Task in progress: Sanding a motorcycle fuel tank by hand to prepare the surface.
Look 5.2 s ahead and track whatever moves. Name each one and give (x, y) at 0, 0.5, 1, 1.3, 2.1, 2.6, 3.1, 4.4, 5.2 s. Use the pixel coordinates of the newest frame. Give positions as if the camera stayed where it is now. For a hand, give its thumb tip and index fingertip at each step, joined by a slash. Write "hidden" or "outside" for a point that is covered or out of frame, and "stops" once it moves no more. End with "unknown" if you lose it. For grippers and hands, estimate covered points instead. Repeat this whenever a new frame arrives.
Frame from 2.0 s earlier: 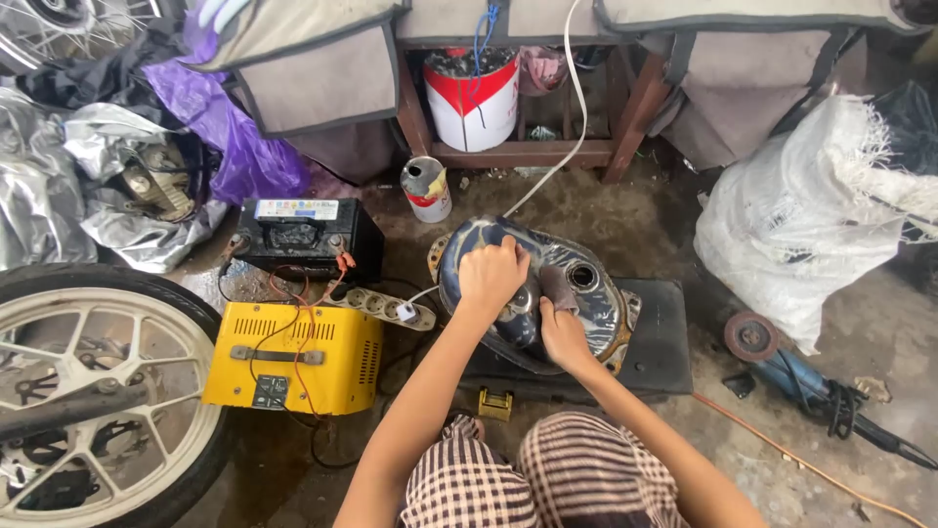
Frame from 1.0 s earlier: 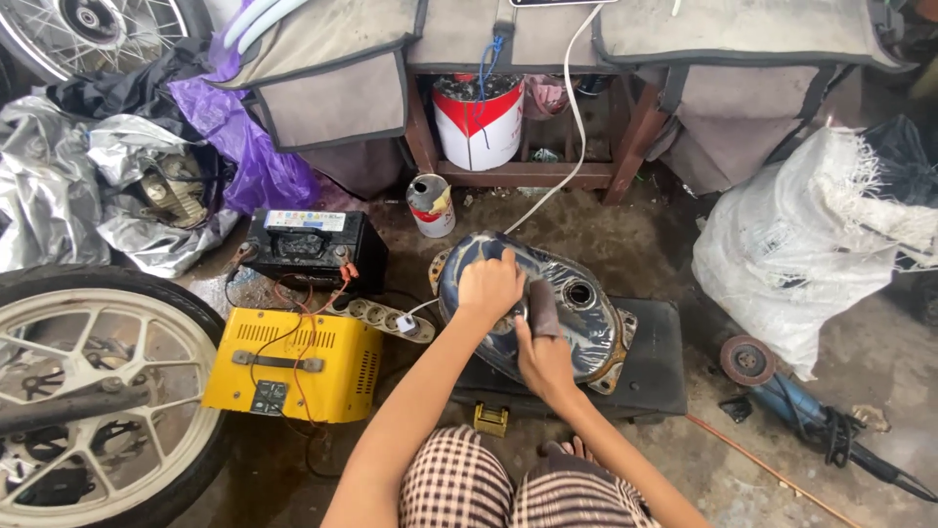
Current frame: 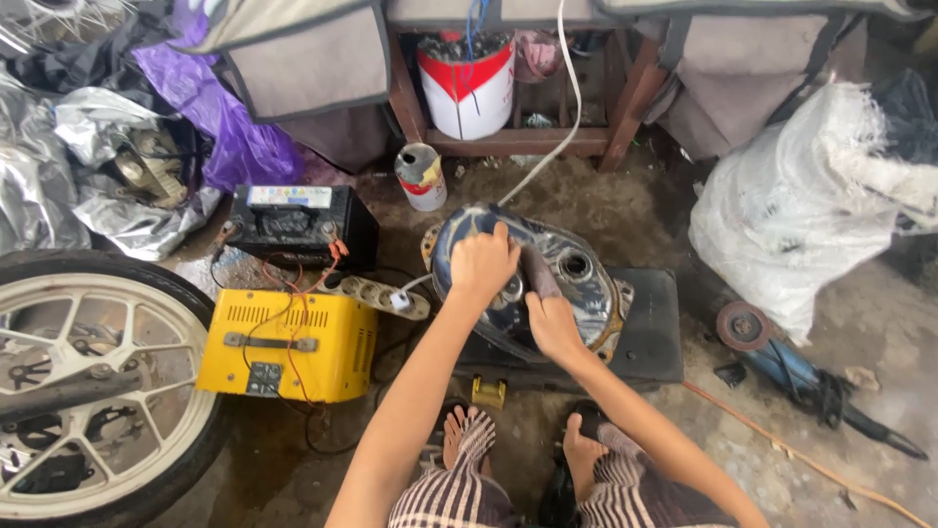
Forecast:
folded gray-brown sandpaper: (538, 273) (546, 289) (541, 287) (566, 288) (544, 285) (552, 286) (551, 286) (550, 289) (558, 287)
left hand: (511, 244)/(499, 240) (514, 250)/(505, 260) stops
right hand: (530, 296)/(528, 325) (531, 310)/(529, 261) (523, 301)/(529, 302) (552, 303)/(555, 313) (528, 298)/(532, 312) (539, 306)/(543, 317) (537, 300)/(546, 311) (535, 315)/(540, 322) (545, 300)/(548, 315)

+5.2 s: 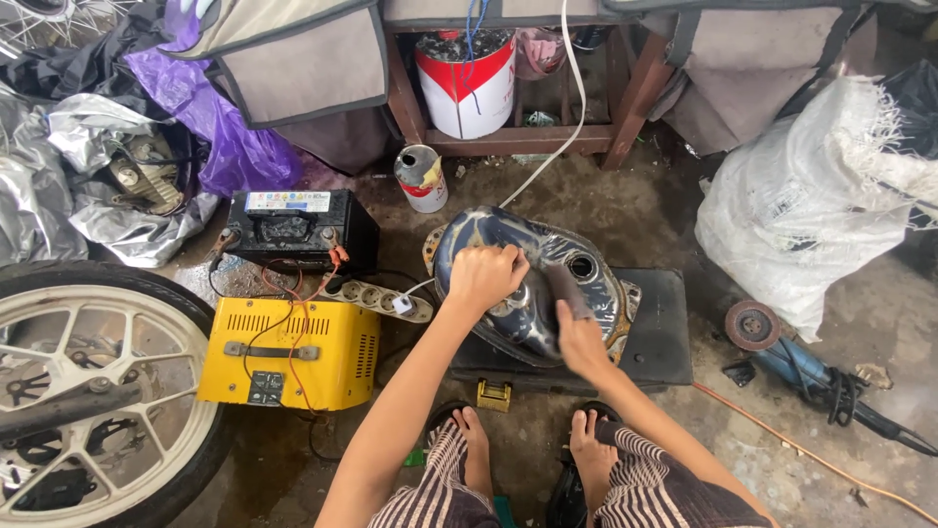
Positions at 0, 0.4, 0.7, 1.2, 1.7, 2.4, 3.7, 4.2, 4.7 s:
left hand: (518, 255)/(508, 265) (516, 255)/(506, 267) (517, 256)/(507, 267) (519, 255)/(506, 269) (518, 255)/(506, 268) (519, 252)/(507, 266) (482, 423)/(480, 397) (524, 434)/(525, 406) (529, 430)/(521, 408)
right hand: (551, 303)/(554, 317) (537, 311)/(536, 316) (561, 302)/(561, 314) (561, 311)/(563, 303) (550, 319)/(553, 316) (556, 310)/(561, 310) (561, 307)/(569, 336) stops

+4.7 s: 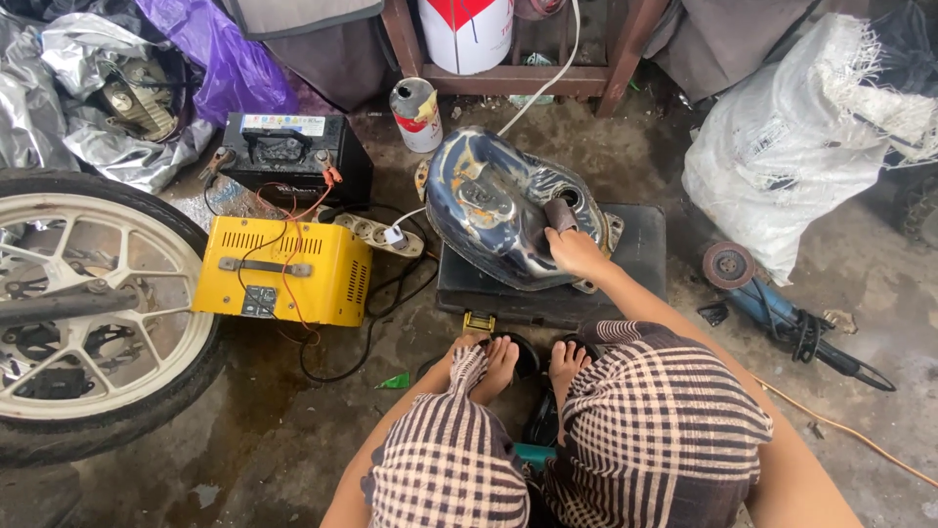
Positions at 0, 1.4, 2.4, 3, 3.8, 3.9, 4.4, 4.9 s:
folded gray-brown sandpaper: (560, 217) (563, 224) (560, 219) (552, 211) (539, 209) (552, 218) stops
left hand: (513, 367)/(506, 349) (504, 174)/(499, 166) (486, 186)/(496, 196) (490, 183)/(496, 192) stops
right hand: (546, 227)/(550, 263) (532, 228)/(559, 233) (534, 215)/(556, 211) (521, 208)/(543, 210) (504, 209)/(516, 189) (534, 227)/(548, 238) (528, 231)/(534, 206) (547, 221)/(549, 255)

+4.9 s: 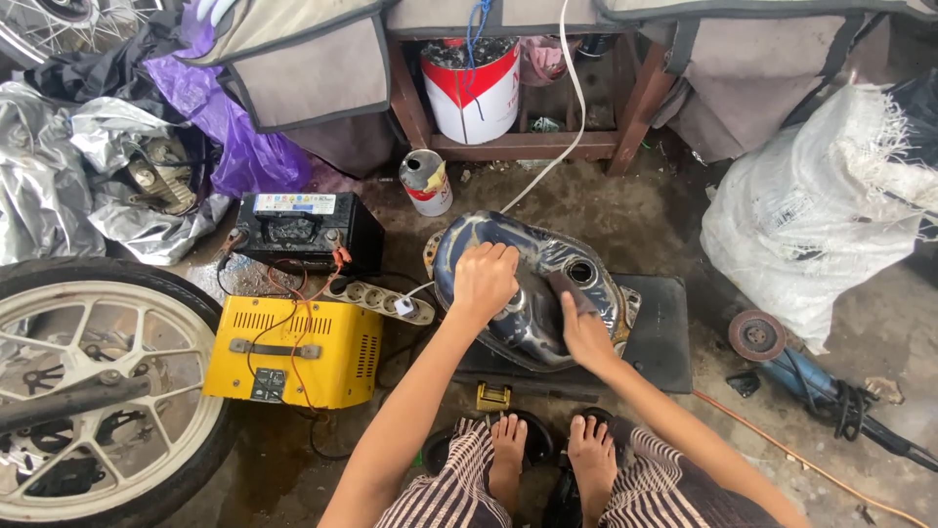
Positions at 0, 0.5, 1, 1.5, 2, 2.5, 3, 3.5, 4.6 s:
folded gray-brown sandpaper: (569, 292) (572, 293) (572, 292) (570, 289) (565, 292) (550, 289) stops
right hand: (559, 297)/(563, 325) (555, 303)/(565, 343) (560, 291)/(564, 325) (551, 294)/(563, 319) (552, 318)/(557, 319) (536, 324)/(536, 308) (526, 296)/(541, 320) (523, 311)/(539, 338) (526, 298)/(540, 337)

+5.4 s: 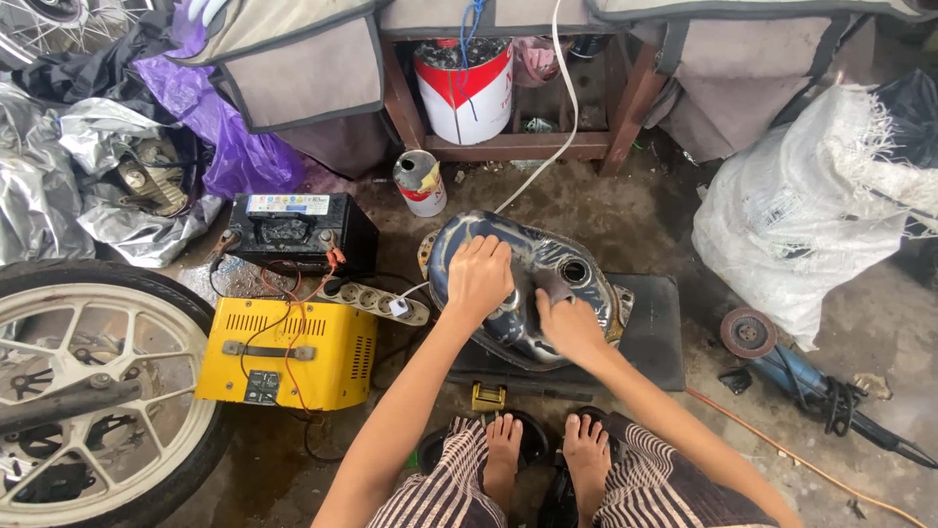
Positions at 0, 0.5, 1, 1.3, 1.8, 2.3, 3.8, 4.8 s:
left hand: (504, 253)/(504, 258) (502, 254)/(503, 259) (504, 255)/(503, 258) (504, 254)/(503, 258) (502, 253)/(503, 258) (502, 256)/(502, 262) (504, 254)/(504, 260) (494, 271)/(451, 245)
right hand: (527, 296)/(547, 337) (519, 294)/(540, 328) (510, 296)/(533, 336) (537, 300)/(554, 342) (530, 302)/(553, 331) (525, 298)/(546, 332) (526, 292)/(544, 327) (549, 294)/(568, 337)

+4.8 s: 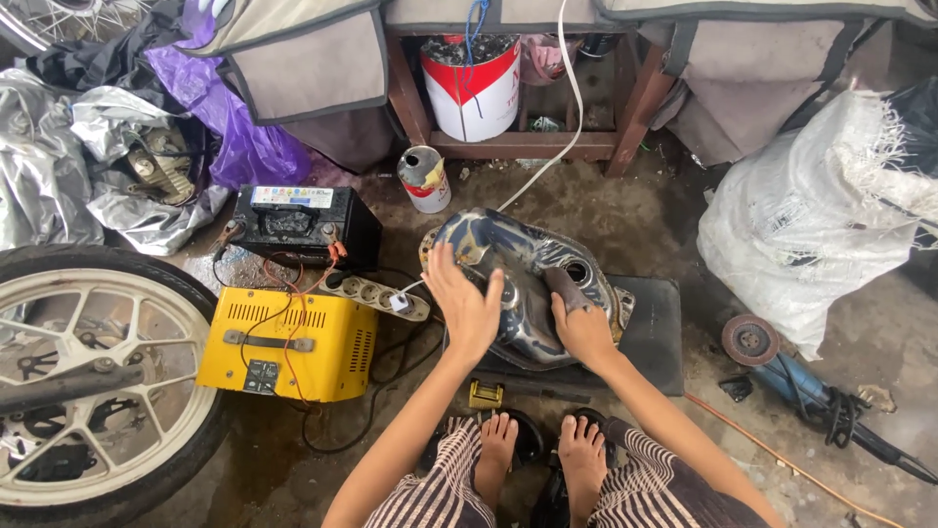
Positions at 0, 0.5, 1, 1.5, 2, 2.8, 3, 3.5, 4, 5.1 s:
folded gray-brown sandpaper: (564, 289) (567, 293) (568, 293) (527, 302) (503, 273) (530, 271) (517, 306) (509, 303) (507, 301) (518, 300)
left hand: (494, 271)/(452, 245) (488, 265)/(457, 245) (494, 267)/(484, 260) (477, 266)/(438, 258) (464, 249)/(440, 206) (458, 258)/(480, 234) (458, 261)/(475, 240) (461, 259)/(479, 242) (459, 255)/(479, 243) (460, 256)/(473, 235)
right hand: (550, 297)/(568, 340) (556, 303)/(560, 347) (555, 301)/(560, 322) (469, 334)/(512, 280) (471, 282)/(493, 262) (503, 272)/(524, 291) (490, 322)/(499, 273) (491, 314)/(504, 278) (478, 327)/(493, 282) (508, 322)/(517, 303)

